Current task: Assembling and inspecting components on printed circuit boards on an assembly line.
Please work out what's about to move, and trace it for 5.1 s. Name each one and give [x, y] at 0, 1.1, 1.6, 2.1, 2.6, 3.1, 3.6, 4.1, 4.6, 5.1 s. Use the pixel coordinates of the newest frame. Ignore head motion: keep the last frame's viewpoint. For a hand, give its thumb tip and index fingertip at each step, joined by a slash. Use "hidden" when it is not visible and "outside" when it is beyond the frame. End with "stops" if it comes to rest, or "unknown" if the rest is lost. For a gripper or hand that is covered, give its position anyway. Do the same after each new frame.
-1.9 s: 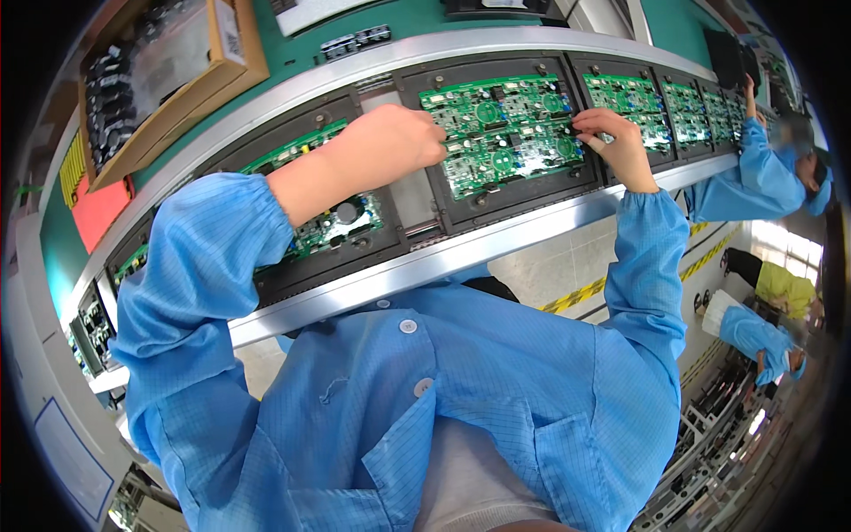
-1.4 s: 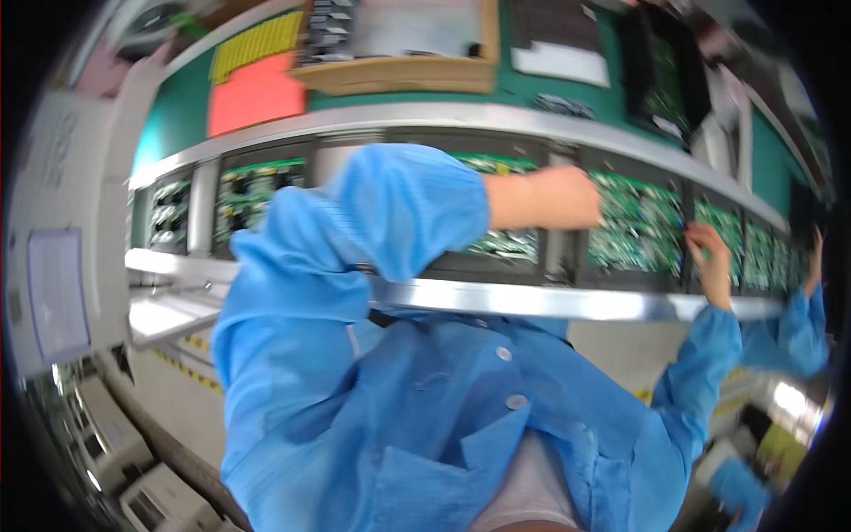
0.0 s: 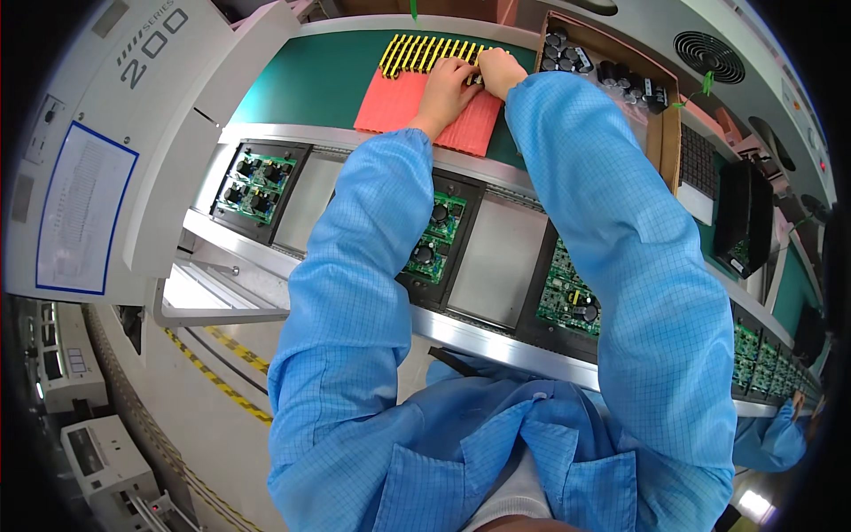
small yellow-and-black transformer: hidden [659, 86] [684, 305] [683, 307] [689, 308] stops
small yellow-and-black transformer: hidden [721, 326] [713, 325] [709, 348] [702, 350] [701, 352] [703, 350] stops
small yellow-and-black transformer: hidden [662, 92] [688, 304] [687, 307] [686, 341] stops
left hand: [479, 86]/[477, 72] [659, 95]/[658, 72] [680, 307]/[686, 302] [679, 309]/[686, 303] [673, 345]/[681, 343] [669, 339]/[674, 342] [669, 335]/[672, 340] [609, 146]/[627, 138] [564, 136]/[572, 138] [610, 153]/[626, 134]
right hand: [483, 72]/[483, 70] [714, 330]/[720, 318] [707, 327]/[713, 314] [705, 358]/[713, 341] [699, 357]/[706, 346] [698, 359]/[705, 349] [701, 356]/[707, 347] [734, 313]/[737, 305] [616, 178]/[601, 161] [737, 212]/[721, 185]

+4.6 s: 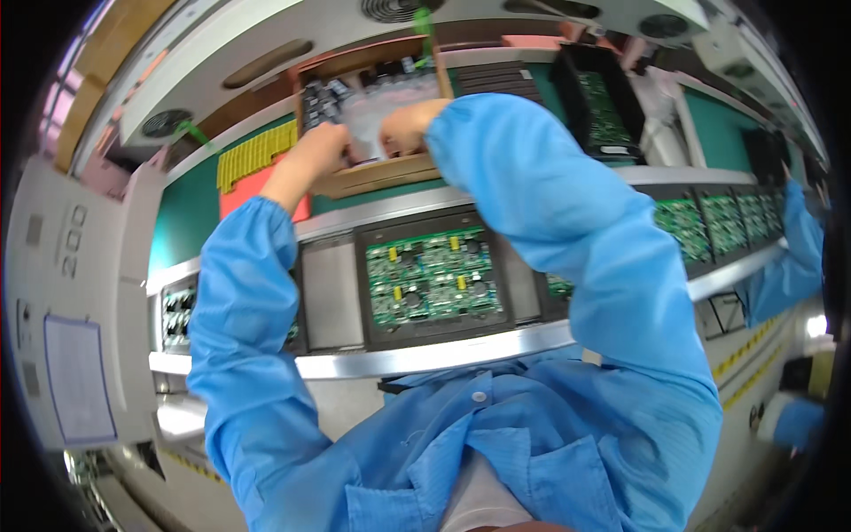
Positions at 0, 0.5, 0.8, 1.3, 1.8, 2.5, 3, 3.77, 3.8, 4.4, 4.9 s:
black cylindrical capacitor: hidden [366, 137] [489, 156] [570, 221] [569, 231] [572, 233] stops
black cylindrical capacitor: hidden [489, 114] [603, 162] [629, 222] [620, 227] [618, 226] [616, 225] hidden hidden hidden hidden
black cylindrical capacitor: hidden hidden hidden hidden hidden hidden hidden hidden hidden [449, 214] [576, 264]
black cylindrical capacitor: [467, 134] [467, 134] [467, 134] [467, 134] [467, 134] [467, 134] [467, 134] [467, 134] [467, 134] [567, 179] [623, 213]
left hand: [343, 163]/[351, 159] [366, 152]/[369, 127] [489, 171]/[503, 144] [566, 237]/[579, 220] [564, 241]/[580, 227] [563, 241]/[579, 229] [555, 238]/[579, 225] [390, 85]/[383, 64] [394, 82]/[384, 62] [455, 229]/[446, 196] [576, 280]/[587, 254]
right hand: [407, 162]/[393, 157] [492, 104]/[463, 96] [611, 147]/[591, 141] [632, 232]/[630, 214] [619, 235]/[618, 217] [616, 233]/[615, 215] [616, 232]/[616, 213] [549, 175]/[545, 162] [526, 165]/[522, 153] [457, 139]/[451, 125] [629, 225]/[621, 198]

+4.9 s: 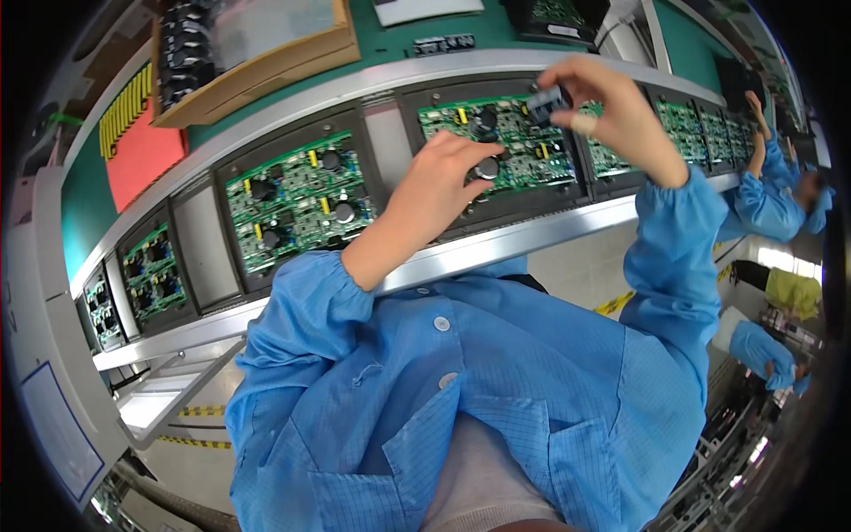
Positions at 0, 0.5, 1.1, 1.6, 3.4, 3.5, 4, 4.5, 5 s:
black cylindrical capacitor: [485, 168] [497, 178] stops
black cylindrical capacitor: [547, 102] [570, 165] stops
left hand: [487, 187]/[501, 154] [491, 192]/[506, 168] stops
right hand: [559, 119]/[548, 84] [575, 179]/[567, 156] [560, 177]/[555, 156] [560, 175]/[555, 155] [561, 176]/[555, 153] [561, 176]/[554, 153] [561, 177]/[554, 154] [610, 65]/[607, 55] [571, 7]/[572, 0]

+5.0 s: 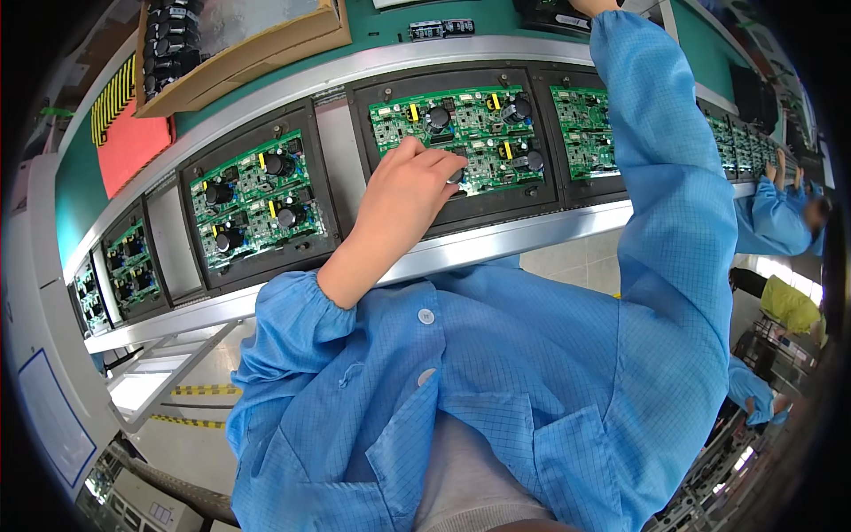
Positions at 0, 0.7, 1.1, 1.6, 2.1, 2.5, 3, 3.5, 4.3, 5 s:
black cylindrical capacitor: [455, 174] [451, 171] [443, 173] [433, 176] stops
tiny green component: hidden hidden [619, 12] [643, 145] [637, 145] [635, 145] [634, 142] [633, 140] [633, 144] [631, 149]
left hand: [451, 190]/[462, 164] [451, 188]/[463, 157] [524, 107]/[534, 98] outside outside [598, 22]/[594, 18] [579, 141]/[586, 141] [569, 142]/[578, 143] [574, 145]/[575, 144] [561, 119]/[564, 117]
right hand: outside outside [626, 16]/[621, 8] [647, 149]/[649, 142] [637, 151]/[643, 142] [637, 152]/[642, 143] [635, 146]/[641, 141] [635, 145]/[638, 140] [636, 150]/[640, 145] [633, 152]/[639, 149]

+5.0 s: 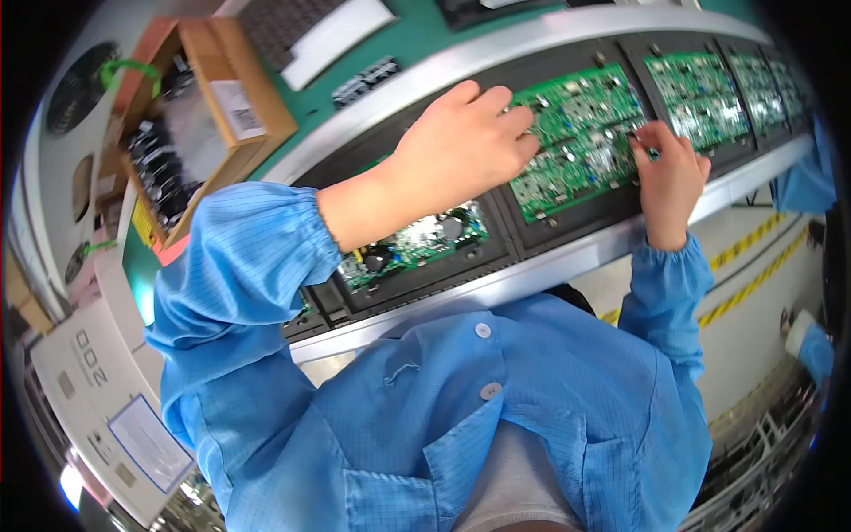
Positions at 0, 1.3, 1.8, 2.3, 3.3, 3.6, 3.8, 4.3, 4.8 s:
left hand: [496, 150]/[500, 146] [317, 46]/[317, 34] [547, 75]/[560, 63] [547, 86]/[553, 76] [363, 46]/[355, 31] [542, 136]/[541, 118] [565, 142]/[565, 128] [568, 155]/[561, 131] [566, 153]/[562, 136]
right hand: [637, 140]/[643, 133] outside [638, 75]/[622, 54] [633, 74]/[620, 58] outside outside outside [654, 126]/[647, 103] [658, 124]/[649, 106]

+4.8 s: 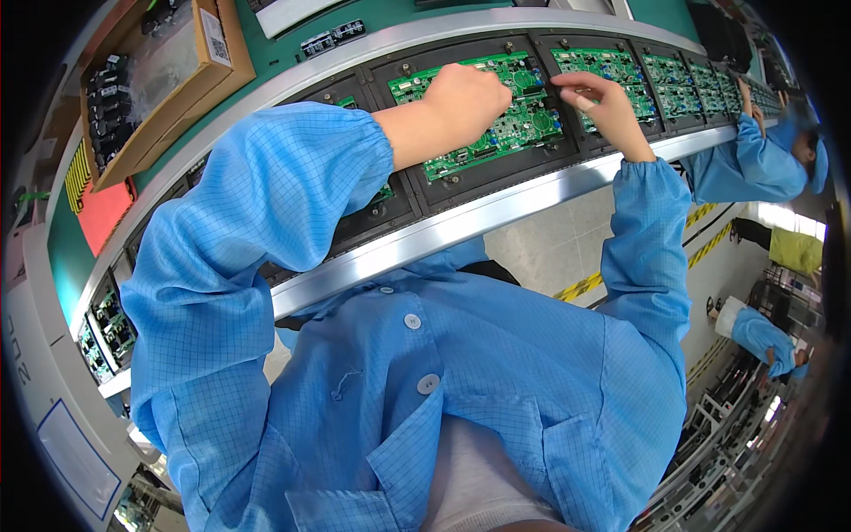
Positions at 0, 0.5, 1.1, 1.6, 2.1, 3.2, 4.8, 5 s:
pair of yellow-and-black transformers: hidden hidden hidden hidden hidden outside [379, 103] [391, 99]
left hand: [478, 122]/[475, 108] [480, 117]/[477, 106] [258, 184]/[237, 156] [92, 263]/[84, 256] [85, 179]/[84, 173] [90, 169]/[82, 167] [298, 150]/[295, 142] [298, 152]/[293, 145]
right hand: [562, 100]/[554, 87] [555, 92]/[540, 90] [254, 163]/[256, 131] [95, 258]/[98, 259] [97, 164]/[92, 155] outside [378, 105]/[369, 94] [394, 107]/[382, 87]

